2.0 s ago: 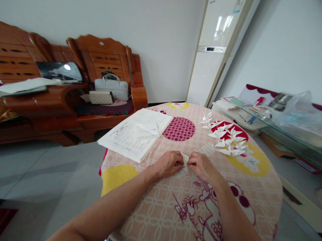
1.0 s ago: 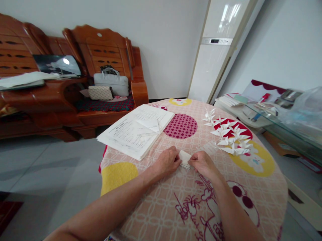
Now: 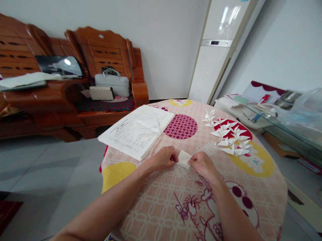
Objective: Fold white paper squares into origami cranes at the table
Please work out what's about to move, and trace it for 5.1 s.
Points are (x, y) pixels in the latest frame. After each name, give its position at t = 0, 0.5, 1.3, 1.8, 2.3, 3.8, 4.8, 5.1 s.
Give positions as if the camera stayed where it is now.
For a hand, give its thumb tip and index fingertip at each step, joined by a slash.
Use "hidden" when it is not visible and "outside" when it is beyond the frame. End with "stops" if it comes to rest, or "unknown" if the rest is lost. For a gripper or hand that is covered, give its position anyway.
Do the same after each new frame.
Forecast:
small folded white paper square: (184, 159) (184, 159) (184, 159) (186, 159) (186, 159) (185, 159) (184, 153) (186, 152)
left hand: (171, 161)/(177, 163) (176, 160)/(176, 163) (172, 160)/(173, 161) (181, 160)/(183, 160) (183, 161)/(182, 160) (173, 160)/(179, 158) (185, 149)/(182, 150) (186, 151)/(184, 149)
right hand: (190, 162)/(191, 166) (190, 161)/(190, 166) (190, 162)/(191, 166) (190, 162)/(190, 166) (190, 161)/(190, 165) (190, 163)/(192, 163) (188, 156)/(190, 160) (188, 153)/(188, 155)

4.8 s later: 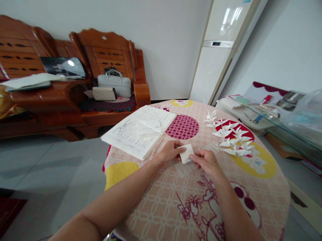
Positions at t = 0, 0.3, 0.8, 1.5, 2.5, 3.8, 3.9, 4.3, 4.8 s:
small folded white paper square: (186, 153) (188, 152) (184, 155) (184, 159) (183, 162) (182, 161) stops
left hand: (187, 149)/(184, 150) (188, 151)/(186, 149) (185, 151)/(182, 154) (180, 156)/(177, 159) (179, 167)/(181, 165) (178, 162)/(178, 165) stops
right hand: (190, 156)/(192, 160) (190, 153)/(190, 155) (187, 157)/(189, 159) (190, 157)/(192, 163) (193, 164)/(184, 164) (187, 162)/(185, 167) (186, 161)/(186, 166) stops

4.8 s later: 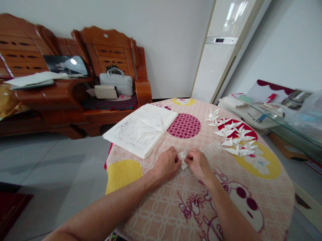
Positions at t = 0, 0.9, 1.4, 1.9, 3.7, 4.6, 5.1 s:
small folded white paper square: (183, 159) (186, 160) (185, 160) (186, 161) (185, 159) (185, 161) (190, 155)
left hand: (178, 160)/(177, 163) (181, 162)/(183, 165) (182, 162)/(183, 165) unknown
right hand: (187, 159)/(187, 163) (196, 161)/(193, 162) (192, 161)/(191, 164) (192, 160)/(191, 163) (191, 161)/(192, 162) (191, 162)/(192, 161) (195, 156)/(200, 162)

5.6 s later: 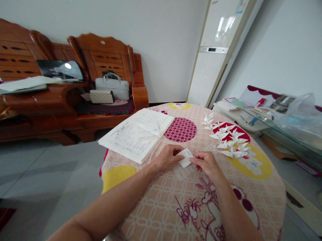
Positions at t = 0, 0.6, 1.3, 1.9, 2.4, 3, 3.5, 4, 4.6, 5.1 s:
small folded white paper square: (185, 158) (186, 167) (184, 165) stops
left hand: (184, 158)/(188, 154) (181, 173)/(180, 173) (182, 174)/(180, 176) (178, 168)/(178, 173) (176, 171)/(177, 171) (177, 174)/(180, 178) (177, 179)/(183, 176) (177, 180)/(183, 176) (175, 186)/(183, 177) (174, 190)/(182, 178)
right hand: (191, 159)/(194, 164) (192, 164)/(187, 163) (191, 172)/(185, 172) (185, 167)/(185, 173) (184, 168)/(184, 172) (183, 168)/(184, 171) (193, 166)/(190, 169) (193, 169)/(191, 171) stops

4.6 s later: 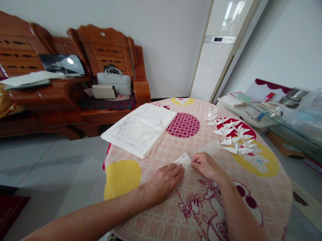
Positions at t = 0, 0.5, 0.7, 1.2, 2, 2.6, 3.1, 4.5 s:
small folded white paper square: (184, 161) (184, 161) (184, 161) (184, 160) (186, 160) (185, 161) (189, 147) (186, 164)
left hand: (176, 181)/(185, 172) (176, 184)/(184, 174) (176, 185)/(184, 174) (179, 179)/(185, 171) (182, 175)/(181, 175) (180, 166)/(182, 148) (188, 148)/(185, 138) (186, 160)/(192, 152)
right hand: (193, 164)/(194, 167) (193, 164)/(193, 167) (193, 165)/(193, 167) (189, 165)/(192, 166) (197, 161)/(198, 165) (193, 166)/(195, 165) (189, 157)/(190, 159) (193, 164)/(196, 169)

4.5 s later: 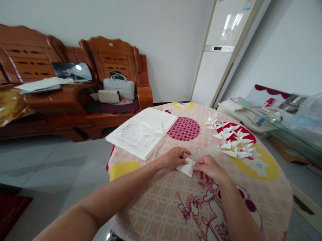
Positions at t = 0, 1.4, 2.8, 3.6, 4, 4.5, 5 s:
left hand: (186, 163)/(192, 155) (187, 169)/(187, 172) (185, 165)/(184, 167) (185, 165)/(184, 167) (185, 165)/(184, 167) (181, 167)/(184, 164) (173, 167)/(183, 165)
right hand: (193, 167)/(196, 172) (194, 170)/(190, 167) (194, 169)/(193, 166) stops

